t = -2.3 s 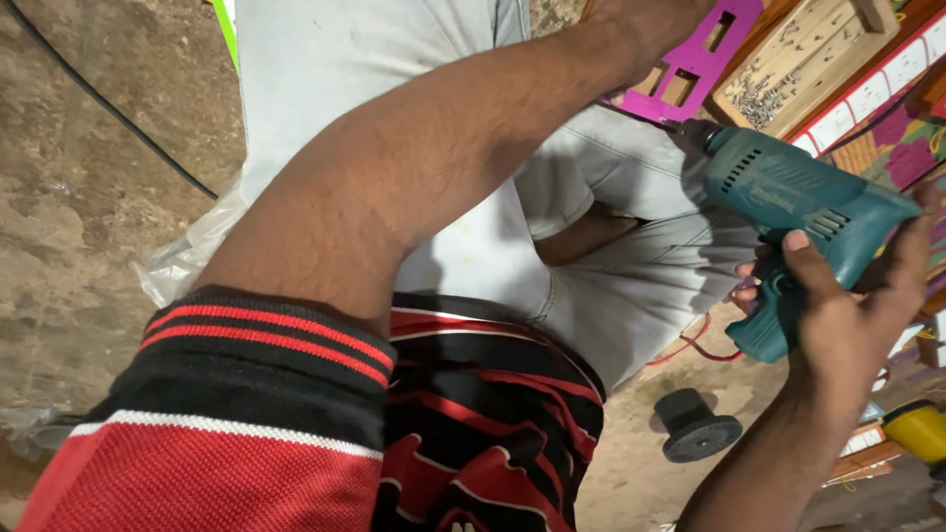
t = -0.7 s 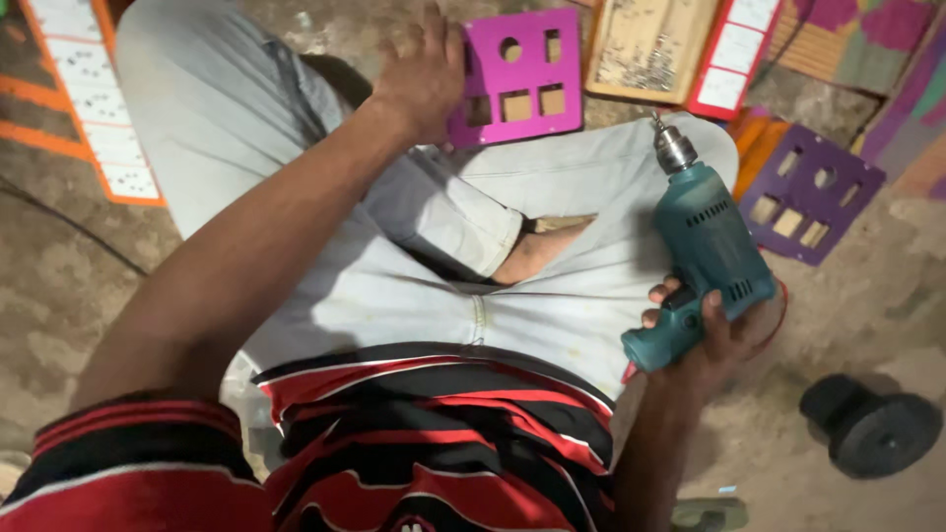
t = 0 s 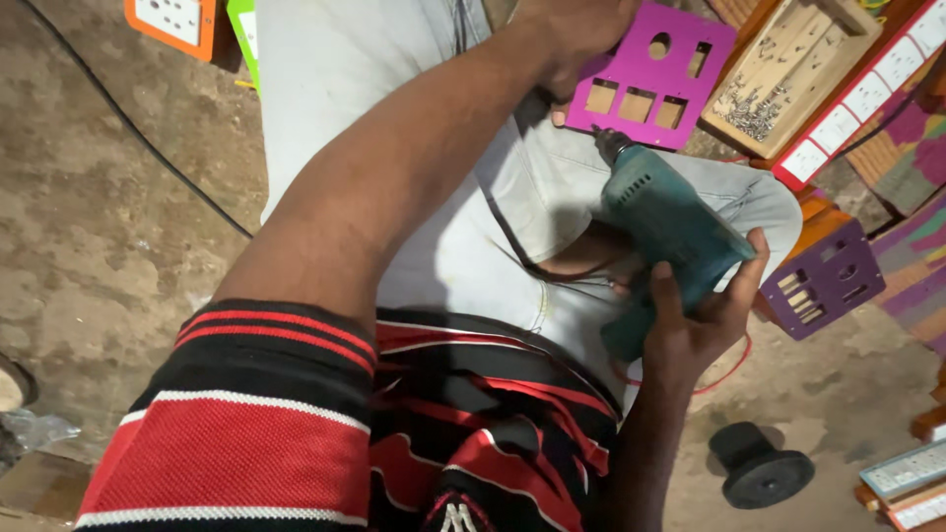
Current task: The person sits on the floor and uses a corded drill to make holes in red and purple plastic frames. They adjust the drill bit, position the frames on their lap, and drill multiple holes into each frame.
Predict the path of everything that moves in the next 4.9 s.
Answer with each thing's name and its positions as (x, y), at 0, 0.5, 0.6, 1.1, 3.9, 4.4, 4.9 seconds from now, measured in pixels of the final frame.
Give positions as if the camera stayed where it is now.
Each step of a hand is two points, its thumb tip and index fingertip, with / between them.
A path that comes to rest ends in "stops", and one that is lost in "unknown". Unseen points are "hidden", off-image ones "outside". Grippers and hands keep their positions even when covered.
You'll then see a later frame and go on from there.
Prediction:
teal corded drill: (673, 225) (665, 220) (663, 219) (659, 209) (662, 170) (740, 299) (717, 302)
left hand: (572, 100)/(608, 34) (576, 108)/(611, 56) stops
right hand: (659, 266)/(754, 234) (653, 266)/(773, 230) (652, 265)/(767, 227) (651, 259)/(757, 226) (671, 222)/(737, 142) (753, 351)/(722, 314) (723, 356)/(700, 315)

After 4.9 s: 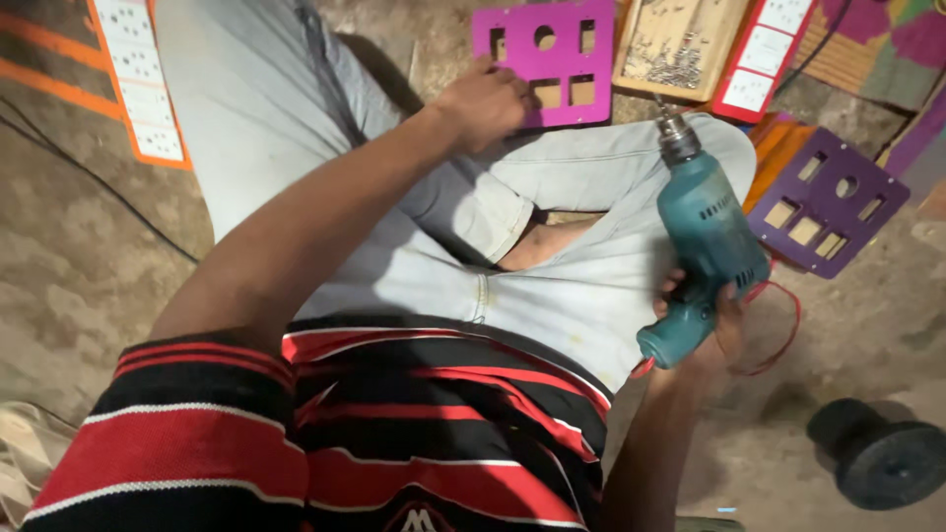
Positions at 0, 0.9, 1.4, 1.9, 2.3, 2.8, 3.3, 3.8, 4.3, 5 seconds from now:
teal corded drill: (709, 236) (701, 238) (637, 99) (616, 91) (622, 96) (629, 14) outside (666, 15) (682, 262) (695, 276)
pink plastic switchboard frame: (544, 65) (536, 83) (534, 82) (531, 81) (531, 82) (534, 79) (539, 85) (533, 89) (508, 83) (542, 102)
left hand: (496, 123)/(530, 106) (499, 93)/(487, 22) (501, 77)/(501, 36) (512, 64)/(506, 23) (507, 65)/(507, 20) (498, 52)/(508, 21) (505, 52)/(513, 26) (507, 53)/(510, 31) (496, 55)/(488, 29) (567, 47)/(565, 36)
right hand: (735, 290)/(701, 257) (717, 271)/(703, 245) (632, 138)/(698, 93) (609, 126)/(670, 87) (615, 132)/(684, 91) (643, 59)/outside (658, 17)/outside (661, 54)/outside (694, 307)/(664, 280) (709, 316)/(678, 285)

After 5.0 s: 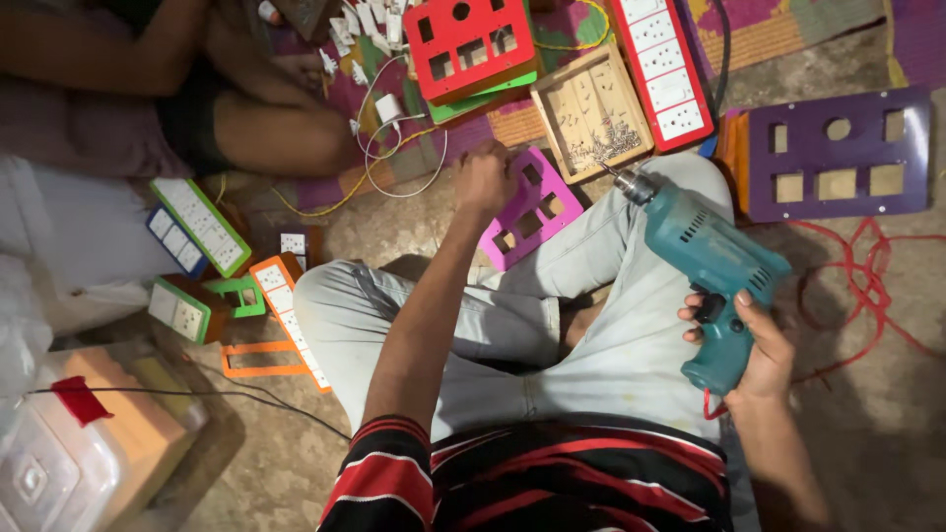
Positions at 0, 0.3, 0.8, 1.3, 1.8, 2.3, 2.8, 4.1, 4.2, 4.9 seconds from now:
teal corded drill: (712, 263) (713, 264) (714, 266) (707, 267) (711, 270) (651, 255) (511, 234) (442, 176) (436, 178) (487, 189)
left hand: (514, 166)/(511, 161) (521, 161)/(509, 153) (520, 165)/(507, 154) (510, 157)/(495, 148) (500, 146)/(486, 158) (452, 218)/(448, 211) (455, 202)/(451, 203) (462, 209)/(451, 197) stops
right hand: (748, 293)/(710, 278) (744, 299)/(712, 281) (746, 300)/(716, 282) (738, 300)/(708, 283) (741, 302)/(708, 283) (657, 289)/(664, 252) (522, 264)/(552, 186) (458, 193)/(425, 130) (452, 195)/(426, 144) (496, 207)/(493, 151)

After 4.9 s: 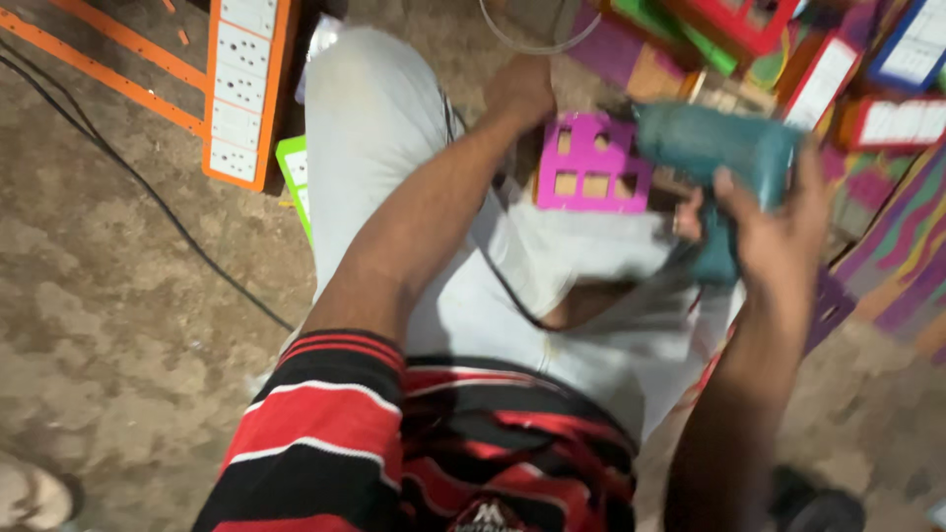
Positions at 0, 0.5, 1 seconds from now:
teal corded drill: (717, 157) (727, 331) (721, 335)
left hand: (552, 106)/(549, 87) (574, 128)/(576, 111) (609, 115)/(602, 92)
right hand: (716, 184)/(765, 130) (730, 390)/(695, 365) (727, 377)/(710, 348)

